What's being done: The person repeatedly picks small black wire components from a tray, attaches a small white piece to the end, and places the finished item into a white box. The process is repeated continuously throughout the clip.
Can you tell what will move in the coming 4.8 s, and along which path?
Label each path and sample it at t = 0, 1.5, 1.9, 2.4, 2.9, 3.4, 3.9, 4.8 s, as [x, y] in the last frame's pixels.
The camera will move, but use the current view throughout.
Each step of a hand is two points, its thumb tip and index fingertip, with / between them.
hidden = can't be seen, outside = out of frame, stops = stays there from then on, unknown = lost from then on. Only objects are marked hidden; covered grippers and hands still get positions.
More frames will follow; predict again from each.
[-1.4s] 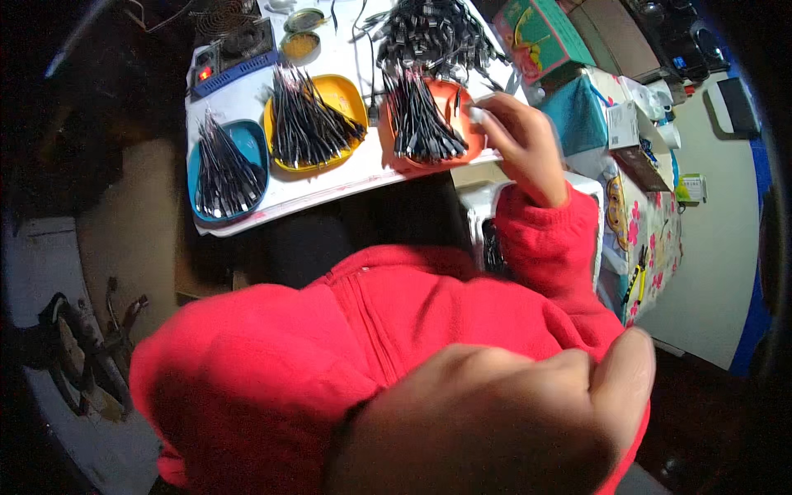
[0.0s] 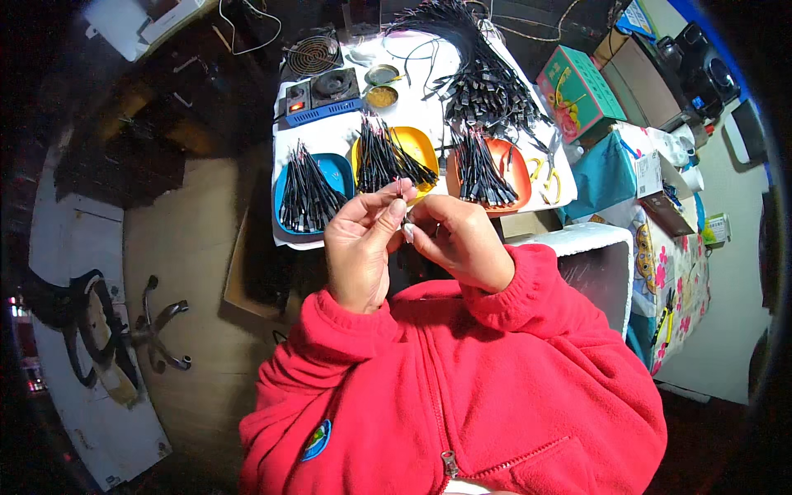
bunch of short black wires: [403, 213] [413, 224] [412, 227] [412, 231] [409, 230] [416, 231] [418, 215] [411, 218]
left hand: [393, 202]/[396, 193] [411, 225]/[409, 217] [407, 227]/[413, 219] [407, 229]/[422, 225] [404, 231]/[413, 223] [409, 233]/[415, 229] [412, 219]/[418, 210] [411, 200]/[418, 197]
right hand: [410, 229]/[419, 223] [433, 213]/[428, 201] [438, 207]/[429, 208] [430, 219]/[421, 215] [429, 215]/[417, 215] [429, 209]/[418, 215] [442, 194]/[435, 186] [501, 177]/[506, 178]

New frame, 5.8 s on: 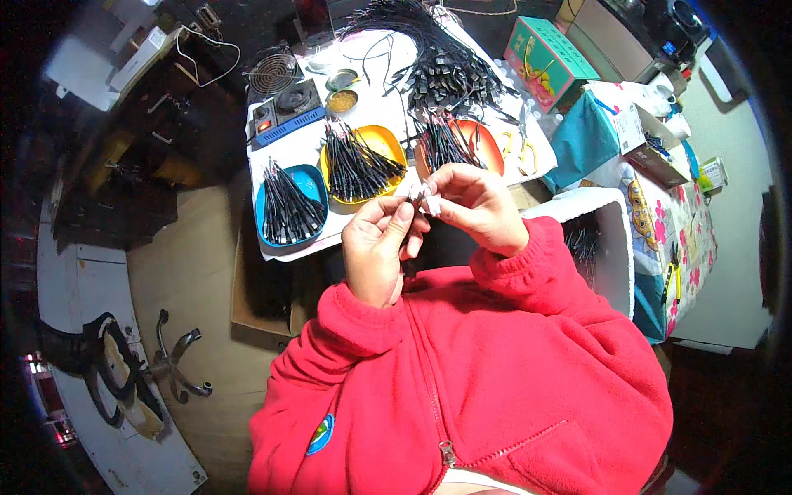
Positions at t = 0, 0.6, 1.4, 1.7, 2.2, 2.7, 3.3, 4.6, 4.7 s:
bunch of short black wires: [411, 215] [414, 214] [410, 210] [386, 204] [361, 200] [343, 191] [377, 251] [427, 301] [426, 299]
short black connector wire: [413, 213] [416, 212] [412, 209] [387, 201] [363, 196] hidden hidden hidden hidden
long black USB cable: hidden hidden hidden hidden [428, 36] [403, 35] [435, 215] [432, 279] [430, 278]
left hand: [405, 204]/[411, 202] [410, 215]/[415, 207] [411, 214]/[422, 216] [388, 200]/[400, 205] [358, 199]/[371, 202] [328, 178]/[343, 179] [374, 240]/[386, 237] [422, 282]/[436, 276] [420, 281]/[436, 276]
right hand: [431, 204]/[427, 193] [431, 197]/[429, 196] [421, 196]/[414, 199] [430, 96]/[432, 103] [427, 31]/[435, 29] [402, 143]/[417, 142] [433, 219]/[424, 213] [450, 272]/[442, 264] [453, 271]/[443, 263]

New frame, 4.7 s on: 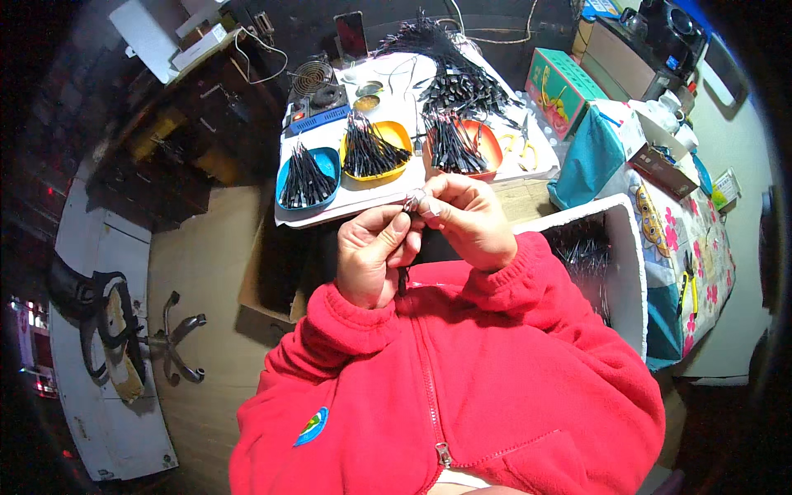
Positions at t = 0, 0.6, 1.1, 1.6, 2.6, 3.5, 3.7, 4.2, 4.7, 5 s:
bunch of short black wires: [405, 235] [407, 227] [414, 226] [423, 232] [432, 240] [431, 259] [431, 265] [410, 263] [428, 262] [415, 255]
left hand: [400, 214]/[416, 215] [407, 229]/[420, 226] [413, 229]/[422, 233] [418, 235]/[424, 239] [423, 250]/[426, 239] [423, 263]/[430, 263] [424, 263]/[432, 264] [404, 257]/[412, 252] [420, 266]/[426, 254] [413, 255]/[420, 248]
right hand: [430, 205]/[422, 199] [426, 205]/[415, 206] [427, 201]/[423, 200] [452, 187]/[457, 201] [445, 232]/[440, 242] [458, 250]/[452, 236] [452, 263]/[445, 244] [469, 235]/[458, 214] [443, 257]/[443, 257] [444, 254]/[439, 249]

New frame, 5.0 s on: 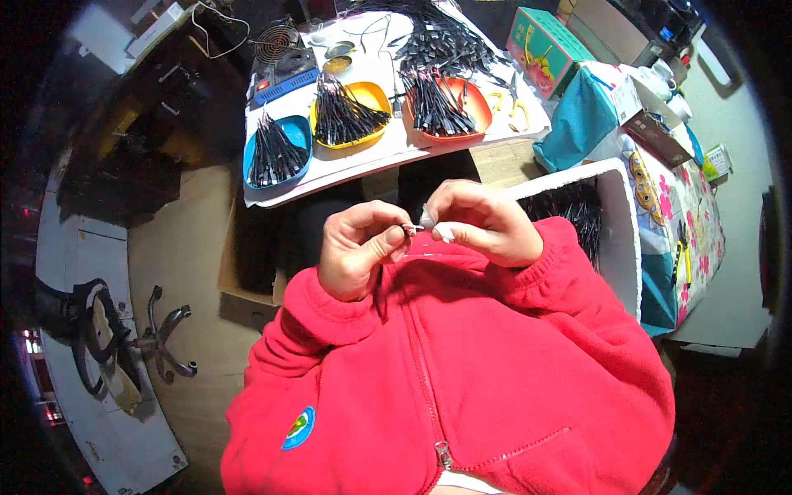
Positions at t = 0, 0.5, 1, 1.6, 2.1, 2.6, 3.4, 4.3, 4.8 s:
bunch of short black wires: [405, 233] [424, 252] [414, 211] [324, 54] [322, 83] [314, 70] [282, 78] [277, 64] [660, 206]
left hand: [403, 234]/[410, 225] [418, 256]/[428, 242] [404, 218]/[413, 207] [328, 53]/[326, 49] [326, 75]/[323, 76] [316, 68]/[314, 66] [283, 74]/[281, 72] [274, 29]/[280, 23] [372, 2]/outside
right hand: [438, 230]/[431, 224] [443, 252]/[443, 240] [433, 212]/[436, 191] [417, 211]/[417, 208] [418, 209]/[417, 208] [418, 207]/[418, 206] [418, 208]/[417, 206] [372, 150]/[361, 124] [656, 223]/[644, 230]

